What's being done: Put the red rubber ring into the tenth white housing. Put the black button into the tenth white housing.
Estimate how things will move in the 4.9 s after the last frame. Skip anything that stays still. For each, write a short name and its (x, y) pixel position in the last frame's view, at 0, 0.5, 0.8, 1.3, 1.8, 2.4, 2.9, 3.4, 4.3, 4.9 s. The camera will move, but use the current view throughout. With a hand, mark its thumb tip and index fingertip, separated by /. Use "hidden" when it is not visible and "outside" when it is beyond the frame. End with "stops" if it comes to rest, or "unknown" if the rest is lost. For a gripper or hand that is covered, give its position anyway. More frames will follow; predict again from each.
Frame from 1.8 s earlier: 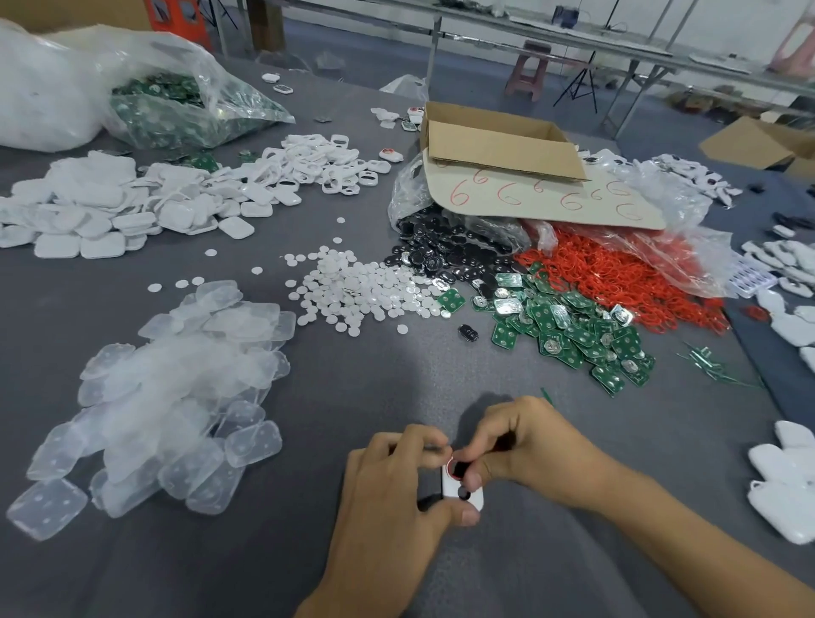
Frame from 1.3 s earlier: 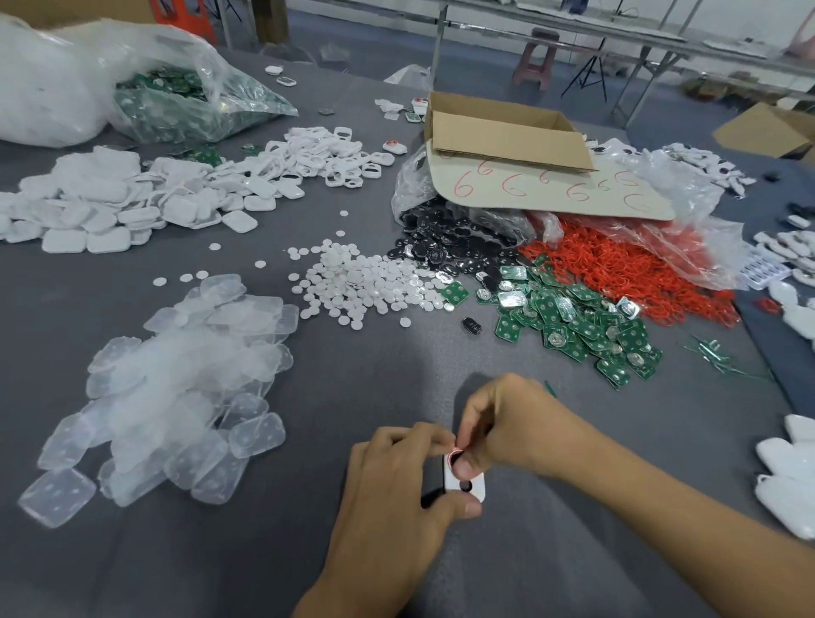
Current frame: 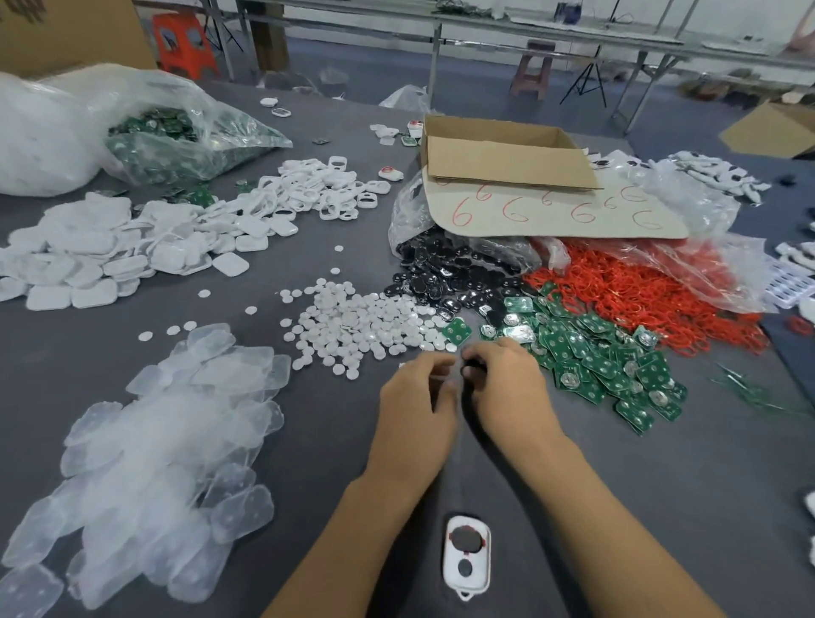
white housing with two holes: (466, 556) (466, 556) (466, 556) (468, 553) (472, 551) (476, 568) (473, 563) (477, 565) (454, 536) (454, 536)
red rubber ring: (466, 539) (466, 539) (466, 539) (467, 539) hidden hidden hidden hidden (450, 522) (450, 522)
black oval button: (474, 364) (498, 457) (504, 503) (485, 543) (468, 544) (470, 563) (470, 554) (476, 553) (450, 522) (450, 522)
left hand: (450, 378)/(460, 360) (483, 465)/(493, 443) (477, 502)/(497, 484) (474, 578)/(462, 481) (487, 596)/(473, 497) (480, 586)/(471, 540) (462, 560)/(470, 533) (462, 559)/(476, 531) (413, 437)/(412, 414) (445, 482)/(440, 455)
right hand: (483, 370)/(464, 366) (504, 479)/(493, 430) (514, 511)/(499, 478) (486, 536)/(479, 528) (472, 534)/(484, 513) (468, 552)/(456, 529) (468, 550)/(464, 526) (473, 564)/(473, 530) (432, 407)/(425, 393) (502, 430)/(485, 428)

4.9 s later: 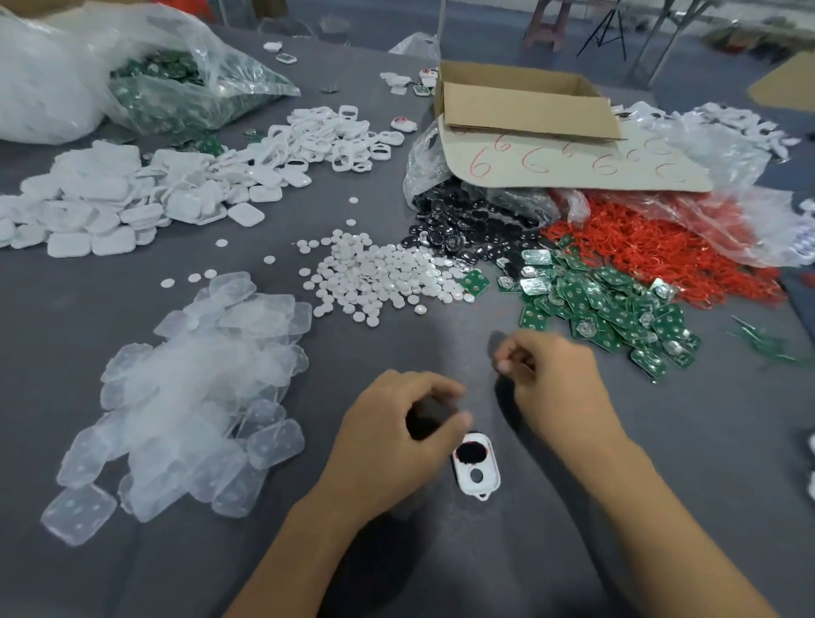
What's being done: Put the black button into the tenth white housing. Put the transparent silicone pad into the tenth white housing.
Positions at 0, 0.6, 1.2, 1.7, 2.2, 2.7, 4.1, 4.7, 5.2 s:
white housing with two holes: (475, 465) (478, 466) (480, 469) (472, 467) (470, 466) (478, 468) (492, 496) (482, 471) (479, 469)
small white round button: hidden hidden (514, 461) (501, 468) (488, 474) (475, 481) hidden hidden hidden
left hand: (469, 416)/(463, 393) (482, 440)/(485, 434) (493, 524)/(464, 394) (490, 512)/(470, 400) (483, 510)/(474, 420) (486, 507)/(472, 410) (499, 478)/(466, 432) (522, 509)/(446, 416) (503, 496)/(450, 420)
right hand: (519, 374)/(504, 372) (555, 424)/(557, 426) (522, 455)/(514, 463) (482, 477)/(479, 480) (479, 470)/(485, 452) (476, 450)/(477, 442) (515, 440)/(503, 421) (505, 438)/(488, 439) (489, 438)/(482, 441)

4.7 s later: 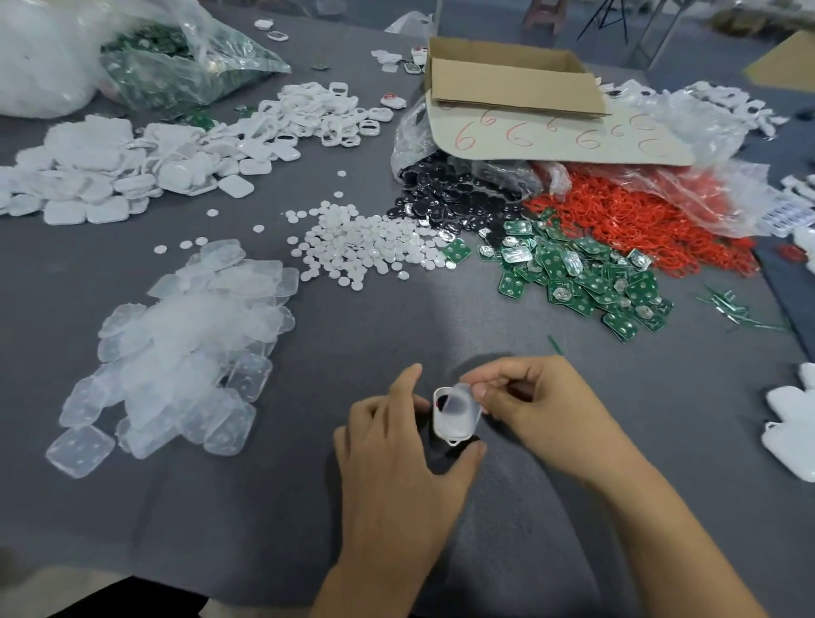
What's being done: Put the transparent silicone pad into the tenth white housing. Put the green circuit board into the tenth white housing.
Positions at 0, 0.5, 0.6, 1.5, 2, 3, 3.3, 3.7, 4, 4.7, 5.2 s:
green circuit board: (511, 285) (511, 285) (511, 285) (511, 285) (511, 285) (511, 285) (500, 294) (481, 308) (454, 372) (467, 431) (526, 423)
left hand: (489, 450)/(421, 368) (472, 439)/(425, 372) (472, 441)/(427, 372) (472, 443)/(431, 378) (469, 443)/(444, 392) (468, 348)/(465, 332) (494, 287)/(506, 271) (474, 321)/(479, 298) (453, 391)/(455, 363) (463, 422)/(434, 363) (473, 439)/(432, 356)
right hand: (477, 388)/(460, 388) (463, 390)/(455, 391) (461, 390)/(453, 394) (451, 405)/(461, 397) (465, 414)/(462, 406) (516, 331)/(513, 309) (514, 281)/(505, 275) (491, 316)/(483, 296) (467, 379)/(454, 351) (471, 444)/(466, 410) (539, 411)/(535, 416)

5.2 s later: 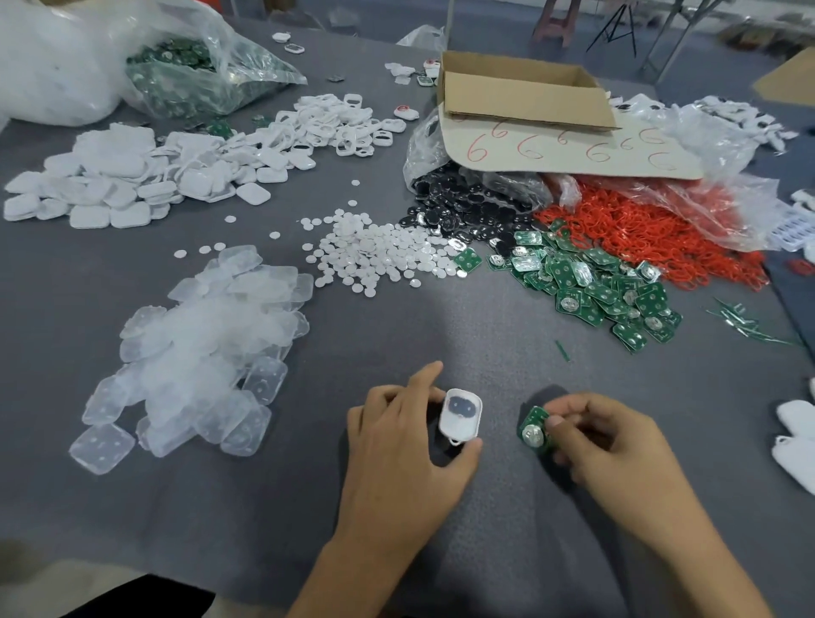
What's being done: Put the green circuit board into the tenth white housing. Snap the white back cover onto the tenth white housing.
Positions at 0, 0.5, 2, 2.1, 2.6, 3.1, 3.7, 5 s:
green circuit board: (536, 431) (463, 408) (455, 413) stops
left hand: (483, 445)/(444, 363) (473, 439)/(436, 368) (477, 444)/(443, 380) (477, 444)/(443, 382) (475, 439)/(456, 397) (439, 390)/(427, 357) (232, 198)/(239, 198) (503, 435)/(454, 375)
right hand: (549, 419)/(545, 424) (477, 395)/(472, 396) (456, 431)/(465, 421) (456, 431)/(463, 421) (466, 420)/(463, 433) (445, 371)/(434, 344) (258, 199)/(258, 207) (521, 425)/(515, 386)

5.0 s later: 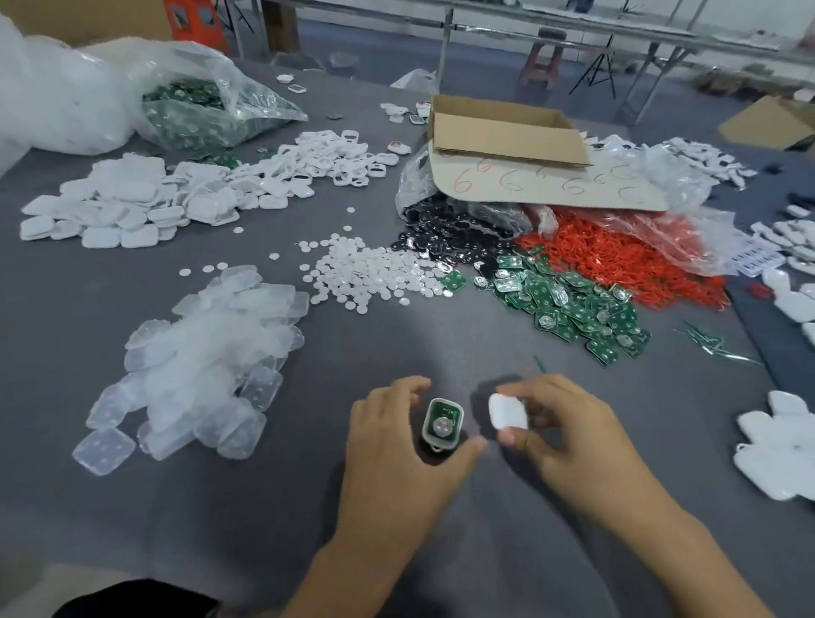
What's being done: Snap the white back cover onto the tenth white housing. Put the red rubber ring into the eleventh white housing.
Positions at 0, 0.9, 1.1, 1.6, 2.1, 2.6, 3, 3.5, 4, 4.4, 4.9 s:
white housing with two holes: (442, 426) (433, 426) (433, 429) (436, 423) (440, 424) (444, 425) (463, 438) (636, 467) (772, 467) hidden hidden
white back cover: (508, 413) (442, 421) (438, 425) (436, 419) (441, 420) (445, 421) (464, 434) (637, 463) (774, 463) hidden hidden
left hand: (481, 437)/(437, 382) (447, 440)/(415, 367) (448, 443)/(417, 370) (436, 429)/(425, 387) (436, 414)/(435, 419) (437, 426)/(437, 418) (456, 429)/(465, 427) (606, 452)/(625, 448) (697, 424)/(713, 408) (386, 242)/(396, 234) (349, 186)/(353, 189)
right hand: (499, 430)/(493, 393) (439, 441)/(419, 412) (437, 447)/(420, 424) (435, 454)/(421, 416) (451, 454)/(438, 406) (448, 441)/(443, 407) (464, 442)/(467, 417) (645, 464)/(650, 445) (768, 454)/(782, 438) (406, 255)/(395, 242) (373, 187)/(368, 190)

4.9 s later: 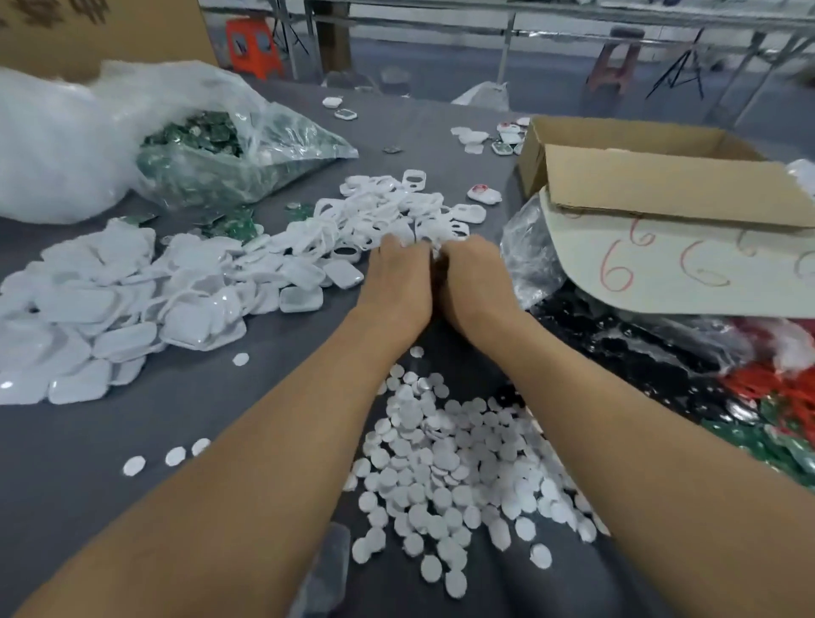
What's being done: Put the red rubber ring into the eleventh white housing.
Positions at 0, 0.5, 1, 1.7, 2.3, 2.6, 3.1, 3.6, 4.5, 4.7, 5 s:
white housing with two holes: hidden (501, 506) outside hidden hidden hidden outside outside outside outside outside
left hand: (418, 268)/(422, 269) (508, 579)/(510, 531) outside outside outside outside outside unknown
right hand: (455, 267)/(446, 271) (524, 556)/(504, 508) unknown

